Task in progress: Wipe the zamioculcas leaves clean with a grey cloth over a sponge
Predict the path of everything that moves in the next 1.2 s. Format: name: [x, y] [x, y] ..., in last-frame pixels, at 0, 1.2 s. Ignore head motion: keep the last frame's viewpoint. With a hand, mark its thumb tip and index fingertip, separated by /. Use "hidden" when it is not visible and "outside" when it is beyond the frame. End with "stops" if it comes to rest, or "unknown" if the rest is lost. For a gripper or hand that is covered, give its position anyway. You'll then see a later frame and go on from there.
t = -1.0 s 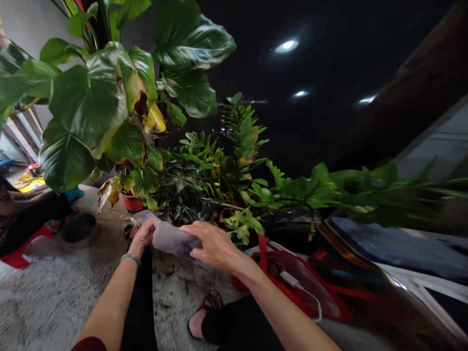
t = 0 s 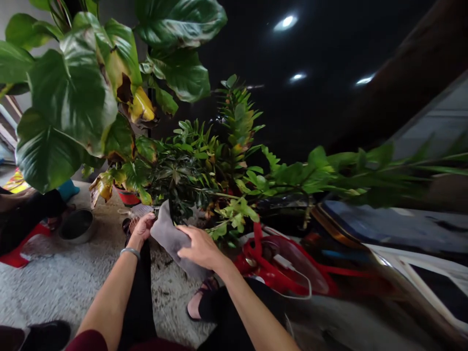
grey cleaning cloth: [174, 241] [189, 231]
right hand: [182, 248]/[175, 224] [190, 229]/[193, 212]

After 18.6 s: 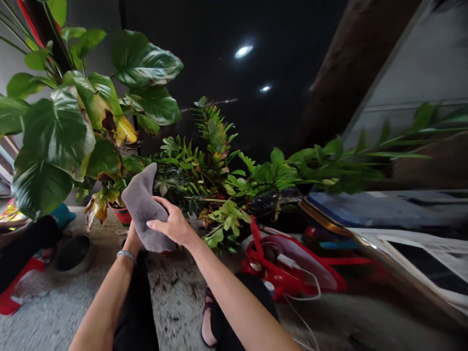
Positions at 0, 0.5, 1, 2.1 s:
grey cleaning cloth: [147, 209] [143, 214] [150, 227] [187, 190]
right hand: [147, 225]/[147, 201] [147, 228]/[144, 202] [153, 239]/[149, 212] [183, 199]/[191, 187]

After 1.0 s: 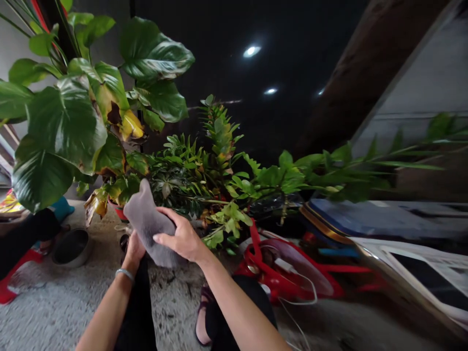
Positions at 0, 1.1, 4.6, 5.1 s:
grey cleaning cloth: [152, 225] [190, 189] [134, 197] [149, 210]
right hand: [154, 238]/[151, 210] [186, 198]/[194, 186] [136, 214]/[136, 196] [152, 217]/[152, 198]

